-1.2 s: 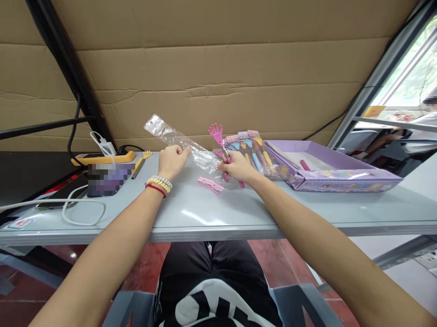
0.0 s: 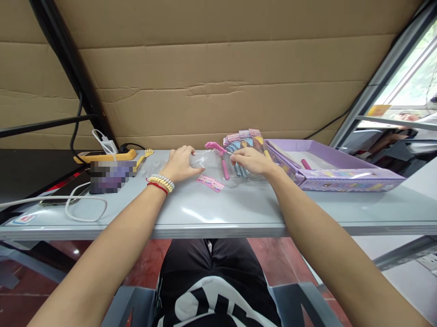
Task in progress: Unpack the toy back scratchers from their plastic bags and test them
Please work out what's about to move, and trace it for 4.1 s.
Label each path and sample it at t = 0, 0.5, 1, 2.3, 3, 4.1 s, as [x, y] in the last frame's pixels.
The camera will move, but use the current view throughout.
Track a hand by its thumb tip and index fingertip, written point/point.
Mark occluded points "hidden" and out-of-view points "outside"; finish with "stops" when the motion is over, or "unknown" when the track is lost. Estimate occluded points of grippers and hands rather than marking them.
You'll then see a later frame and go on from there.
pink back scratcher: [230, 155] [233, 161] [236, 160] [222, 167] [226, 164] [203, 151]
clear plastic bag: [184, 162] [183, 162] [182, 163] [180, 164] [188, 159] [152, 121]
left hand: [203, 168]/[196, 157] [203, 168]/[196, 158] [205, 170]/[198, 157] [204, 171]/[205, 165] [213, 170]/[213, 153] [190, 135]/[188, 141]
right hand: [231, 158]/[238, 165] [228, 162]/[249, 165] [230, 161]/[251, 164] [215, 172]/[211, 169] [217, 166]/[224, 172] [216, 170]/[219, 167]

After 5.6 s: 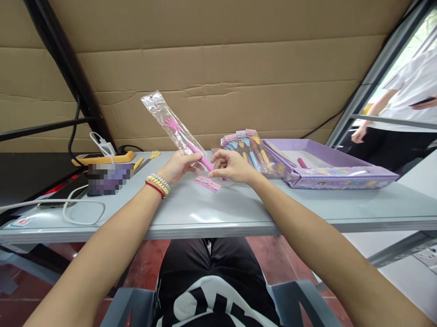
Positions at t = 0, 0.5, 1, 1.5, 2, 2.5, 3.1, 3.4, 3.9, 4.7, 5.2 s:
pink back scratcher: [188, 144] [189, 145] [197, 144] [195, 146] [197, 147] [196, 144] [193, 142] [195, 142] [193, 143] [191, 144] [201, 146]
clear plastic bag: [178, 133] [179, 133] [193, 137] [192, 139] [195, 140] [193, 139] [189, 135] [192, 136] [190, 136] [188, 137] [200, 139]
left hand: [204, 155]/[202, 158] [210, 160]/[206, 166] [215, 171]/[211, 175] [208, 154]/[204, 156] [210, 156]/[205, 159] [209, 155]/[206, 156] [210, 157]/[204, 154] [212, 162]/[206, 152] [210, 161]/[203, 151] [206, 163]/[200, 154] [212, 165]/[211, 160]
right hand: [208, 176]/[213, 164] [206, 178]/[211, 170] [205, 177]/[208, 154] [206, 178]/[203, 161] [207, 178]/[204, 163] [209, 174]/[207, 162] [209, 171]/[208, 161] [209, 171]/[209, 161] [207, 172]/[209, 161] [209, 171]/[208, 173] [210, 169]/[207, 164]

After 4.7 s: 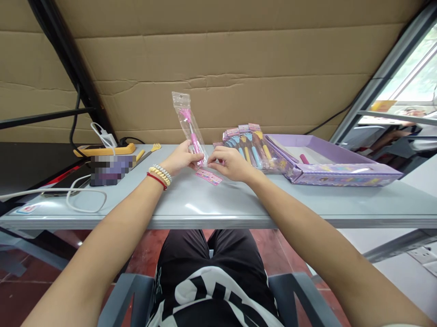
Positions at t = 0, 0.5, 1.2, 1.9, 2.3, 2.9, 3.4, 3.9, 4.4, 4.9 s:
pink back scratcher: [193, 136] [203, 139] [201, 136] [198, 147] [197, 144] [195, 138] [195, 138] [200, 138] [201, 139] [205, 137]
clear plastic bag: [190, 129] [202, 132] [199, 129] [195, 143] [194, 139] [190, 131] [190, 129] [195, 127] [197, 129] [205, 126]
left hand: [208, 157]/[202, 147] [214, 158]/[212, 153] [211, 168]/[212, 148] [208, 152]/[207, 160] [211, 158]/[207, 161] [210, 154]/[205, 155] [212, 156]/[205, 155] [214, 167]/[212, 157] [212, 166]/[211, 155] [214, 164]/[212, 151]
right hand: [210, 164]/[209, 167] [211, 163]/[209, 157] [209, 163]/[212, 150] [208, 177]/[210, 168] [210, 175]/[212, 168] [210, 178]/[207, 178] [212, 171]/[209, 172] [209, 169]/[212, 162] [208, 165]/[215, 163] [211, 162]/[218, 162]

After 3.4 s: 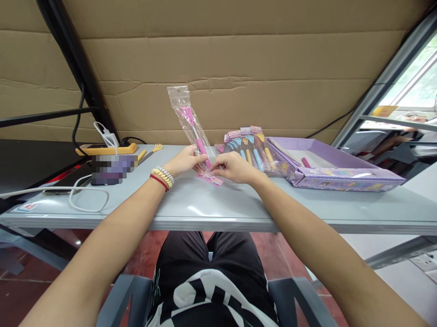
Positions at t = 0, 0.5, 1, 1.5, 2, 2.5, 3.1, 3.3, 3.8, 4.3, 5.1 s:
pink back scratcher: [197, 139] [202, 140] [203, 140] [207, 139] [196, 123] [203, 136] [206, 145] [208, 145] stops
clear plastic bag: [193, 130] [197, 129] [199, 130] [207, 128] [199, 108] [211, 125] [216, 139] [218, 139] [220, 140] [220, 142] [222, 144]
pink paper label: [205, 177] [205, 177] [205, 177] [205, 177] [205, 174] [207, 169] [248, 130] [246, 130] [251, 127] [255, 127] [262, 129]
left hand: [213, 158]/[207, 156] [215, 169]/[213, 158] [213, 168]/[213, 157] [216, 165]/[214, 152] [194, 154]/[194, 143] [189, 157]/[192, 148] [186, 160]/[194, 157] [188, 161]/[195, 157] [189, 162]/[196, 158] [186, 162]/[195, 159] [190, 158]/[188, 149]
right hand: [214, 173]/[211, 174] [211, 171]/[214, 164] [209, 166]/[216, 164] [213, 163]/[220, 164] [206, 174]/[212, 171] [211, 168]/[215, 169] [242, 139]/[245, 143] [241, 141]/[244, 145] [249, 137]/[249, 142] [255, 134]/[256, 137] [263, 133]/[265, 127]

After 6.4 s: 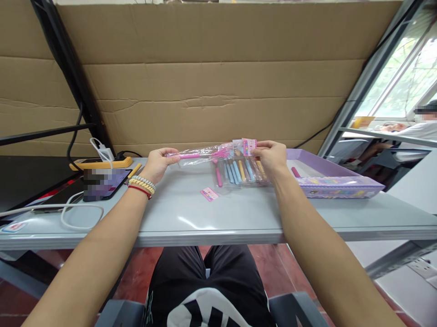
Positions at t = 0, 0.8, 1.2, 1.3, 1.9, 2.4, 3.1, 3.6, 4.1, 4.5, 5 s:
pink back scratcher: [201, 155] [202, 156] [202, 156] [202, 156] [213, 166] [199, 151] [197, 154] [217, 164] [216, 158] [214, 162] [215, 170]
clear plastic bag: [212, 154] [210, 155] [209, 155] [210, 155] [217, 165] [200, 146] [195, 149] [217, 161] [216, 157] [214, 161] [214, 168]
pink paper label: [250, 147] [242, 149] [239, 148] [240, 149] [248, 147] [205, 115] [184, 126] [214, 150] [214, 148] [212, 152] [212, 152]
left hand: [183, 160]/[178, 153] [183, 159]/[178, 153] [184, 158]/[178, 152] [184, 158]/[178, 152] [194, 181]/[196, 175] [200, 172]/[198, 170] [210, 169]/[206, 167] [221, 175]/[222, 172] [224, 176]/[222, 177] [221, 176]/[221, 175] [213, 163]/[210, 159]
right hand: [251, 153]/[254, 147] [245, 152]/[245, 150] [244, 147]/[247, 145] [249, 139]/[246, 144] [244, 145]/[246, 145] [221, 162]/[226, 153] [203, 179]/[207, 179] [222, 179]/[224, 177] [223, 185]/[225, 181] [220, 186]/[225, 185] [223, 169]/[223, 171]

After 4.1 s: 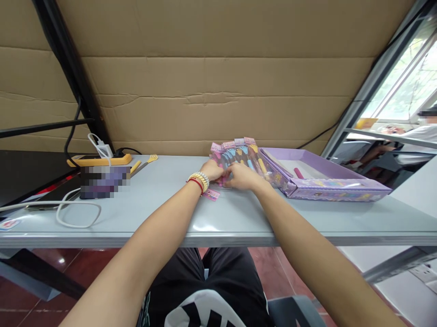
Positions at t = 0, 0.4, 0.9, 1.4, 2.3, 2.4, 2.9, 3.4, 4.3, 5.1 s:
pink back scratcher: [218, 157] [215, 161] [216, 169] stops
clear plastic bag: [217, 156] [215, 160] [216, 167] stops
yellow back scratcher with metal shaft: [143, 165] [143, 165] [143, 165] [150, 160] [151, 163] [152, 163] [181, 172] [186, 176] [186, 176] [195, 173]
left hand: [225, 176]/[223, 177] [222, 176]/[221, 175] [214, 162]/[211, 158] [158, 166]/[150, 161] [152, 168]/[148, 165] [153, 169]/[150, 166] [183, 176]/[180, 173] [193, 179]/[182, 180] [191, 180]/[186, 176] [200, 170]/[191, 179]
right hand: [224, 185]/[226, 181] [220, 186]/[225, 185] [224, 169]/[224, 171] [222, 175]/[222, 179] [219, 178]/[220, 182] [219, 178]/[220, 182] [218, 180]/[219, 183] [217, 181]/[218, 183] [217, 184]/[218, 185] [216, 180]/[212, 174]

